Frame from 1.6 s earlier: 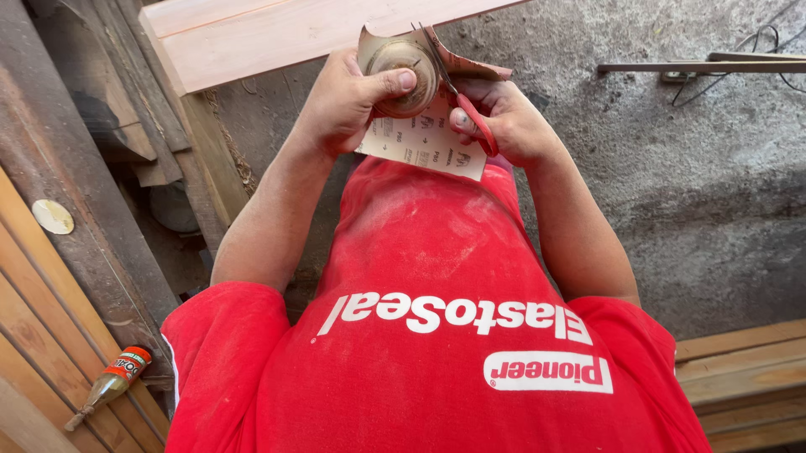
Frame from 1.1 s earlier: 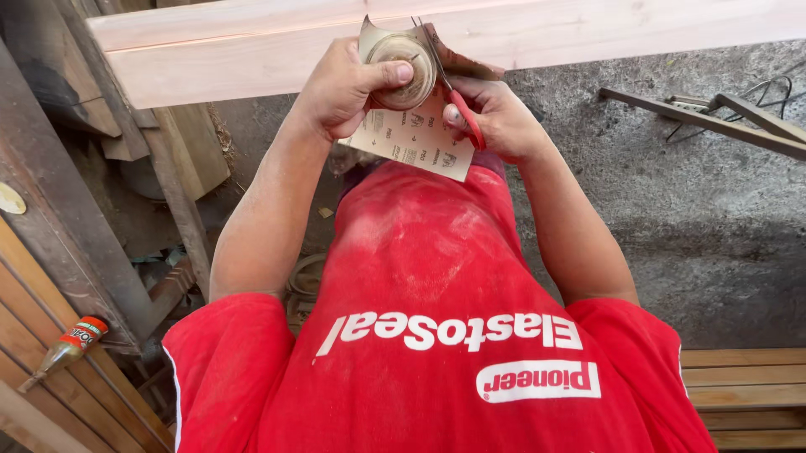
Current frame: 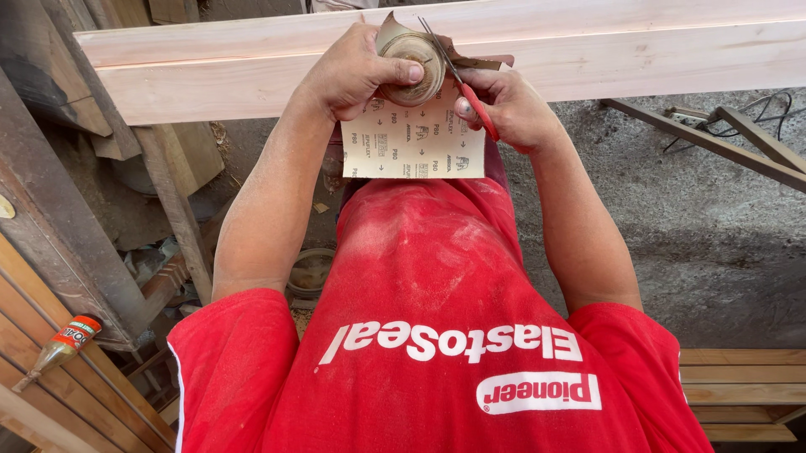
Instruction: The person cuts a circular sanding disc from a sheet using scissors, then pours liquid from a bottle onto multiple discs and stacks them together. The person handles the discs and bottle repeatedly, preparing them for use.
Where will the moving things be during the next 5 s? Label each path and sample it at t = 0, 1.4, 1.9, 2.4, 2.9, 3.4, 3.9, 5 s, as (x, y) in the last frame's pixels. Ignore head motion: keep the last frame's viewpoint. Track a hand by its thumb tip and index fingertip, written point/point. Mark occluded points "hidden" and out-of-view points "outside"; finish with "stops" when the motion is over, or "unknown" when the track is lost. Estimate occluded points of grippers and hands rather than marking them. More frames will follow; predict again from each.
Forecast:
red-handled scissors: (462, 87) (464, 86) (463, 90) (461, 98) (501, 143) (476, 137) (372, 181) hidden
sandpaper sheet: (413, 136) (411, 139) (410, 142) (412, 145) (417, 138) (404, 139) (304, 163) hidden
thick round sanding pad: (411, 69) (416, 81) (414, 88) (413, 99) (405, 83) (369, 127) (211, 253) outside
left hand: (421, 77)/(438, 47) (420, 90)/(432, 65) (416, 97)/(429, 73) (414, 111)/(429, 89) (407, 101)/(410, 82) (370, 157)/(387, 135) (221, 261)/(216, 241) outside
right hand: (452, 108)/(441, 76) (456, 110)/(449, 87) (452, 116)/(445, 86) (454, 123)/(446, 93) (482, 165)/(504, 127) (455, 154)/(466, 125) (357, 193)/(351, 160) unknown

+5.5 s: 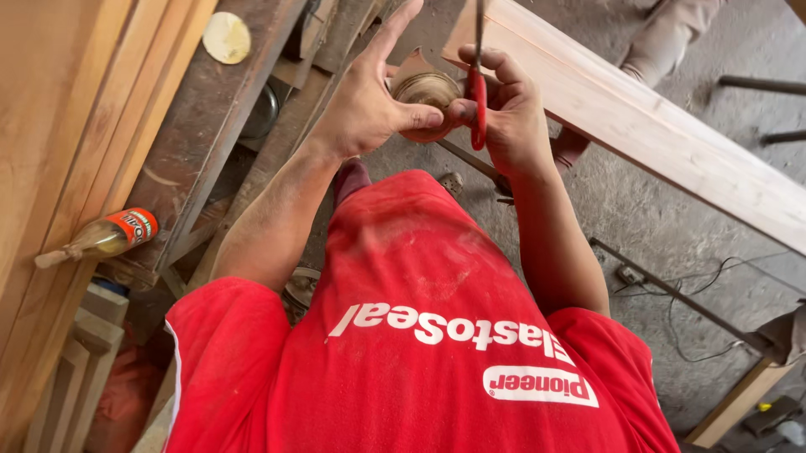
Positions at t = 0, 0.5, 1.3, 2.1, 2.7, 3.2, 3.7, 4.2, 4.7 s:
red-handled scissors: (477, 78) (584, 126) (523, 181) (504, 201) (506, 203) (511, 204) (521, 205) stops
thick round sanding pad: (426, 99) (528, 128) (472, 143) (474, 168) (475, 173) (482, 176) (486, 178) (482, 180) (479, 183)
sandpaper disc: (417, 65) (536, 91) (490, 108) (498, 140) (499, 143) (506, 146) (510, 152) (507, 153) (506, 159)
left hand: (438, 121)/(416, 5) (514, 124)/(537, 114) (470, 142)/(482, 120) (474, 172)/(488, 150) (474, 173)/(489, 150) (481, 175)/(497, 152) (487, 185)/(501, 163) (486, 186)/(501, 164) (485, 191)/(497, 170)
right hand: (453, 108)/(467, 52) (561, 135)/(579, 96) (504, 203)/(513, 148) (480, 241)/(505, 157) (477, 248)/(509, 158) (479, 243)/(518, 156) (518, 246)/(498, 177) (510, 239)/(498, 178) (508, 237)/(498, 182)

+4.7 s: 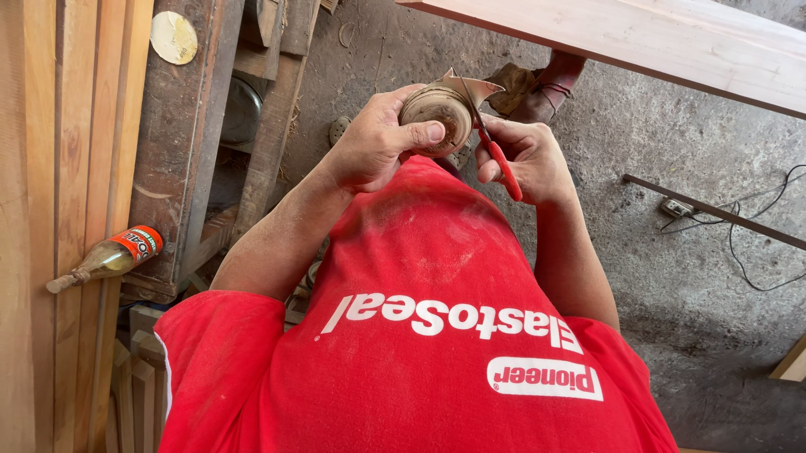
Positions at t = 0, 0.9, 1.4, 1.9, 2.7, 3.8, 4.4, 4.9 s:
red-handled scissors: (489, 140) (491, 157) (490, 163) (490, 161) (490, 159) (495, 142) (354, 62) hidden
thick round sanding pad: (436, 121) (436, 142) (438, 152) (438, 155) (437, 159) (429, 154) (345, 126) (161, 165)
sandpaper disc: (458, 86) (454, 114) hidden hidden hidden hidden hidden hidden
left hand: (441, 127)/(454, 102) (441, 154)/(456, 133) (442, 164)/(462, 140) (443, 169)/(457, 146) (438, 175)/(453, 154) (434, 167)/(446, 149) (354, 132)/(352, 117) (164, 165)/(147, 151)
right hand: (481, 174)/(465, 118) (481, 186)/(466, 137) (481, 191)/(467, 149) (485, 182)/(472, 123) (492, 174)/(476, 108) (490, 174)/(492, 84) (363, 72)/(364, 34) outside

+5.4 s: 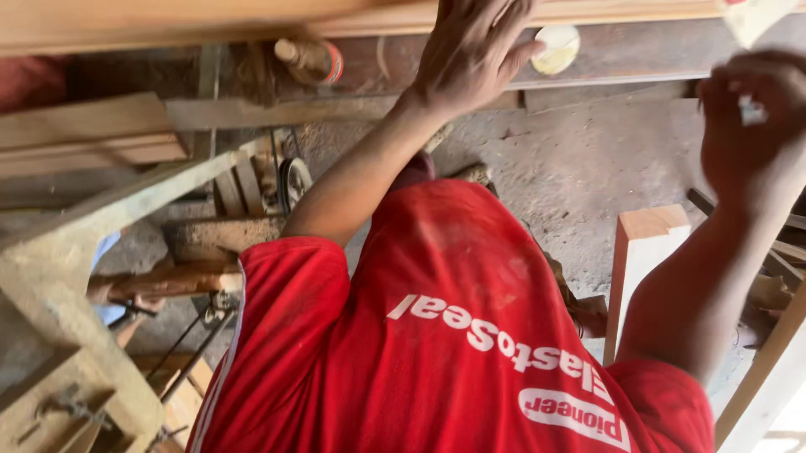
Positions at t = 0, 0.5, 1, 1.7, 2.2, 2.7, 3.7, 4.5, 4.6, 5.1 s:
sandpaper disc: hidden hidden hidden hidden outside outside (569, 129) (606, 152) (608, 151) (613, 152)
glass glue bottle with orange label: (312, 60) (315, 55) (563, 191) (647, 272) (628, 245) (609, 211) (653, 191) (690, 202) stops
small bottle stopper: (286, 50) (429, 105) (545, 149) (533, 76) (564, 54) stops
left hand: (530, 49)/outside (344, 50)/(305, 32) (543, 190)/(547, 144) (537, 81)/(545, 74) (551, 83)/(547, 74) outside (568, 129)/(604, 111) (601, 144)/(623, 149) (600, 143)/(621, 151) (604, 145)/(611, 154)
right hand: (719, 69)/(719, 68) (560, 203)/(566, 196) (538, 210)/(586, 164) (618, 271)/(647, 236) (604, 254)/(640, 217) (571, 216)/(618, 189) (660, 211)/(704, 175) (701, 219)/(752, 179) (701, 223)/(750, 182) (703, 219)/(746, 176)

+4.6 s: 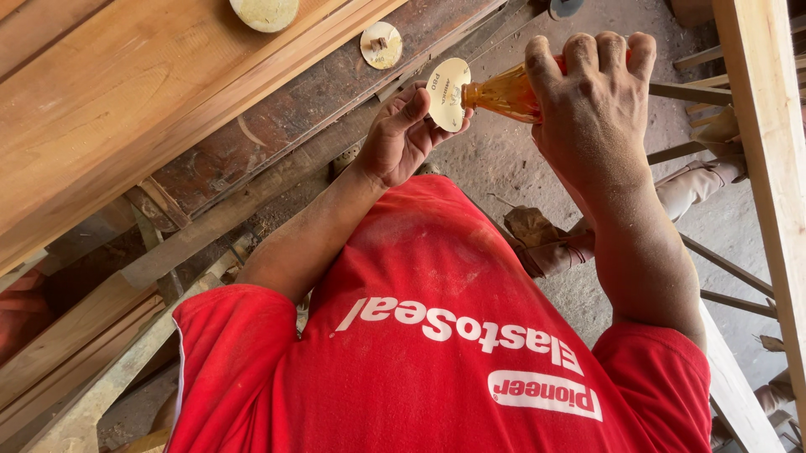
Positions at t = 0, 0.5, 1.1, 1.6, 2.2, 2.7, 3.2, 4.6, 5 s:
glass glue bottle with orange label: (516, 93) (516, 92) (519, 92) (524, 90) (524, 89) (525, 87) (527, 87) (516, 108) (513, 124)
right hand: (547, 104)/(543, 49) (548, 100)/(539, 46) (550, 105)/(543, 49) (556, 105)/(550, 54) (557, 100)/(547, 50) (559, 105)/(551, 53) (560, 106)/(553, 56) (534, 134)/(539, 73) (540, 132)/(538, 82)

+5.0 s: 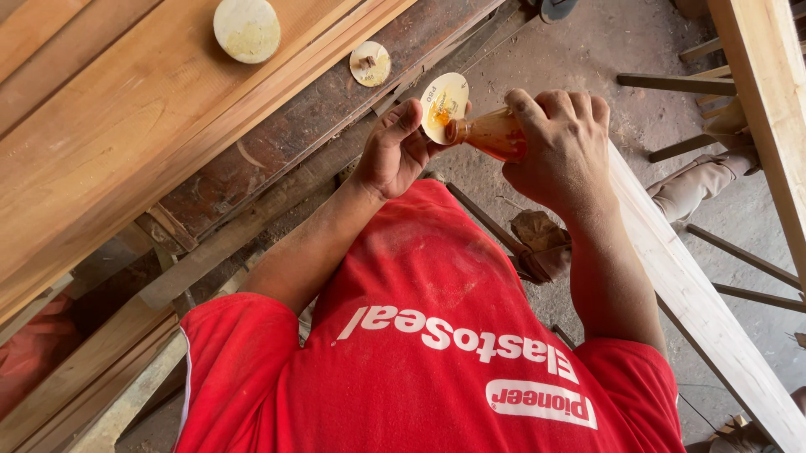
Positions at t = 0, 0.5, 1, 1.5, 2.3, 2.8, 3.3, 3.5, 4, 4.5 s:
sandpaper disc: (445, 108) (447, 111) (447, 116) (446, 114) (454, 114) (453, 117) (454, 122) (457, 125) (457, 125) (461, 115)
glass glue bottle with orange label: (497, 133) (498, 129) (489, 134) (506, 129) (507, 128) (489, 144) (485, 143) (492, 140) stops
left hand: (412, 104)/(445, 100) (417, 108)/(432, 116) (424, 113)/(434, 119) (420, 115)/(429, 117) (426, 115)/(439, 115) (437, 121)/(444, 118) (440, 120)/(442, 124) (444, 119)/(447, 121) (449, 130)/(453, 116) (453, 137)/(458, 117)
right hand: (525, 139)/(517, 91) (522, 141)/(515, 88) (503, 166)/(505, 105) (515, 157)/(516, 99) (522, 150)/(521, 96) (499, 178)/(508, 118) (489, 180)/(505, 130) (493, 178)/(509, 127) (490, 175)/(506, 121) (490, 176)/(504, 118)

